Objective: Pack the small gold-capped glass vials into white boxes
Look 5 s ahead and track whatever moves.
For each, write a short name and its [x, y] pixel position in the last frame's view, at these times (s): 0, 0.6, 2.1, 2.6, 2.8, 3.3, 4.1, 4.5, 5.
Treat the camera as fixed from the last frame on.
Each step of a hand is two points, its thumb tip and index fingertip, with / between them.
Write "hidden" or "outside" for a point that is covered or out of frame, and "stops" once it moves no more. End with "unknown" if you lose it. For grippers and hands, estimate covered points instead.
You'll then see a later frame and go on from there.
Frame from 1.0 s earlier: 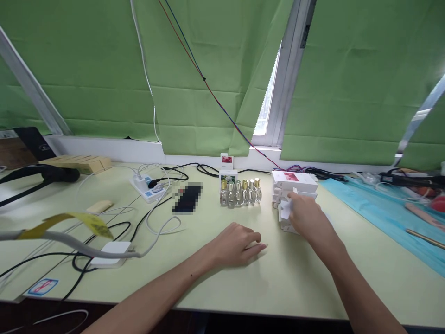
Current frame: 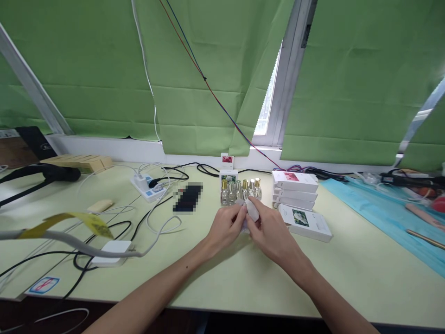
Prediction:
left hand: [246, 207]/[240, 225] [247, 208]/[250, 200] [252, 213]/[252, 200] [242, 205]/[242, 194] [238, 207]/[243, 194] [244, 209]/[250, 198] [247, 214]/[242, 191] stops
right hand: [250, 214]/[243, 204] [254, 208]/[251, 192] [260, 202]/[255, 205] [254, 205]/[253, 217] [252, 207]/[250, 216] [263, 196]/[263, 194] [254, 207]/[256, 204] [261, 201]/[257, 205] [265, 202]/[256, 205]

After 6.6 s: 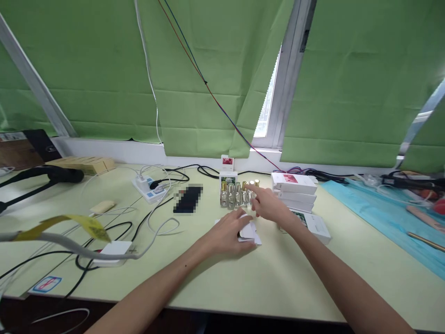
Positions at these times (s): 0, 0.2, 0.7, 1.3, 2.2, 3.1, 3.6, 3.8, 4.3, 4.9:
white box with green picture: [242, 231] [241, 235] [248, 252] [251, 261] [242, 238] [224, 224] [225, 223] [226, 222] [229, 222] [231, 223]
small round glass vial: [238, 197] [239, 198] [242, 206] [245, 213] [248, 210] [248, 210] [248, 210] [249, 210] stops
left hand: [255, 246]/[254, 226] [254, 252]/[256, 229] [260, 280]/[268, 248] [264, 294]/[272, 255] [253, 256]/[252, 233] [242, 231]/[234, 214] [242, 229]/[236, 214] [244, 229]/[237, 215] [247, 228]/[240, 211] [251, 227]/[244, 209]
right hand: [255, 200]/[245, 189] [248, 197]/[237, 183] [246, 197]/[240, 193] [249, 200]/[248, 204] [249, 206]/[248, 197] [252, 213]/[250, 193] [253, 212]/[250, 193] [253, 211]/[253, 194] [255, 206]/[262, 195] [250, 207]/[260, 204]

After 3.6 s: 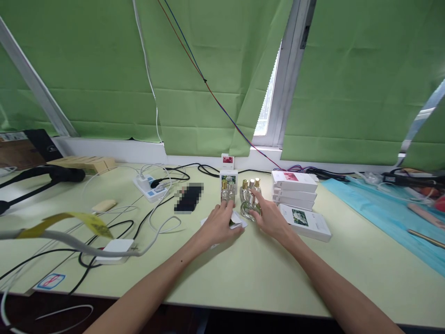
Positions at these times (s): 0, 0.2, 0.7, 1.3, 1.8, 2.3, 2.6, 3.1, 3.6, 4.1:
left hand: [242, 227]/[236, 212] [244, 227]/[237, 213] [247, 226]/[240, 209] [251, 225]/[244, 207] stops
right hand: [252, 210]/[250, 191] [253, 209]/[253, 192] [255, 204]/[262, 193] [250, 205]/[260, 202] [248, 208]/[258, 205] [246, 208]/[258, 206] [246, 208]/[258, 206] [249, 204]/[259, 207] stops

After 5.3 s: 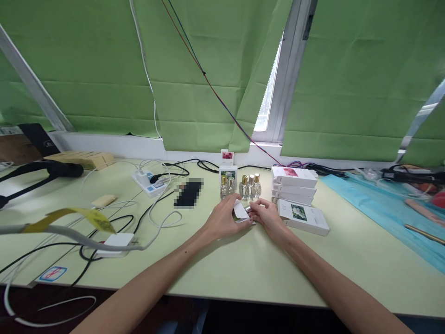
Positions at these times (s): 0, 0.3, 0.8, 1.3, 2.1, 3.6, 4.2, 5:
white box with green picture: [234, 216] [234, 216] [235, 215] [236, 216] [237, 215] [240, 216] stops
small round glass vial: [248, 212] [248, 211] hidden hidden hidden hidden [245, 202] [244, 203]
left hand: [251, 222]/[243, 204] [252, 221]/[244, 204] [253, 221]/[244, 205] [252, 222]/[245, 204] [252, 222]/[245, 203] [254, 216]/[243, 194] stops
right hand: [247, 201]/[254, 208] [245, 202]/[253, 210] [245, 205]/[248, 212] [245, 206]/[249, 213] [244, 204]/[251, 213] [248, 198]/[252, 193] [252, 195]/[254, 189] [250, 196]/[252, 189]

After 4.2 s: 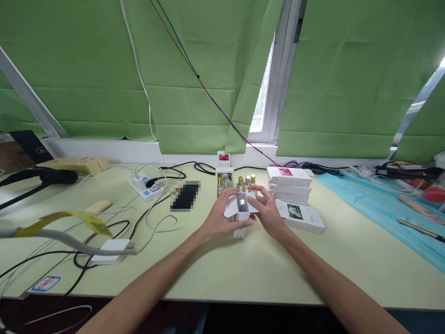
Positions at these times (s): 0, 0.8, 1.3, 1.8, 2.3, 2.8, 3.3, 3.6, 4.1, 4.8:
left hand: [250, 223]/[242, 194] [251, 223]/[240, 194] [243, 209]/[236, 191] [243, 209]/[236, 191] [245, 211]/[236, 191] [243, 208]/[236, 190] [240, 206]/[234, 191] [238, 205]/[235, 190] [237, 205]/[235, 193] [238, 204]/[234, 188]
right hand: [247, 197]/[249, 191] [245, 198]/[247, 191] [244, 198]/[246, 192] [252, 192]/[251, 191] [251, 193]/[250, 191] [249, 194]/[247, 191] [247, 195]/[245, 193] [248, 196]/[246, 193] [242, 202]/[239, 194] [240, 203]/[238, 198]

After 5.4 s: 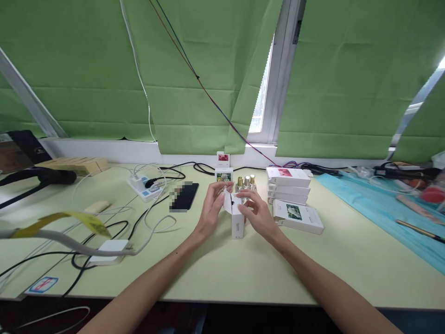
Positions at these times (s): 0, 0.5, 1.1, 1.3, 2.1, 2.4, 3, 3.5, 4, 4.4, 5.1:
left hand: [223, 194]/[227, 186] [235, 200]/[236, 190] [240, 206]/[240, 193] [239, 207]/[241, 193] [238, 208]/[240, 194] [237, 207]/[239, 195] [237, 205]/[239, 196] [240, 211]/[239, 197] [239, 211]/[240, 198] [240, 213]/[242, 198] [241, 214]/[244, 197]
right hand: [239, 205]/[236, 199] [237, 207]/[236, 197] [235, 211]/[235, 196] [235, 211]/[237, 196] [233, 214]/[235, 194] [232, 215]/[236, 194] [236, 210]/[235, 194] [239, 206]/[236, 192] [240, 202]/[237, 195] stops

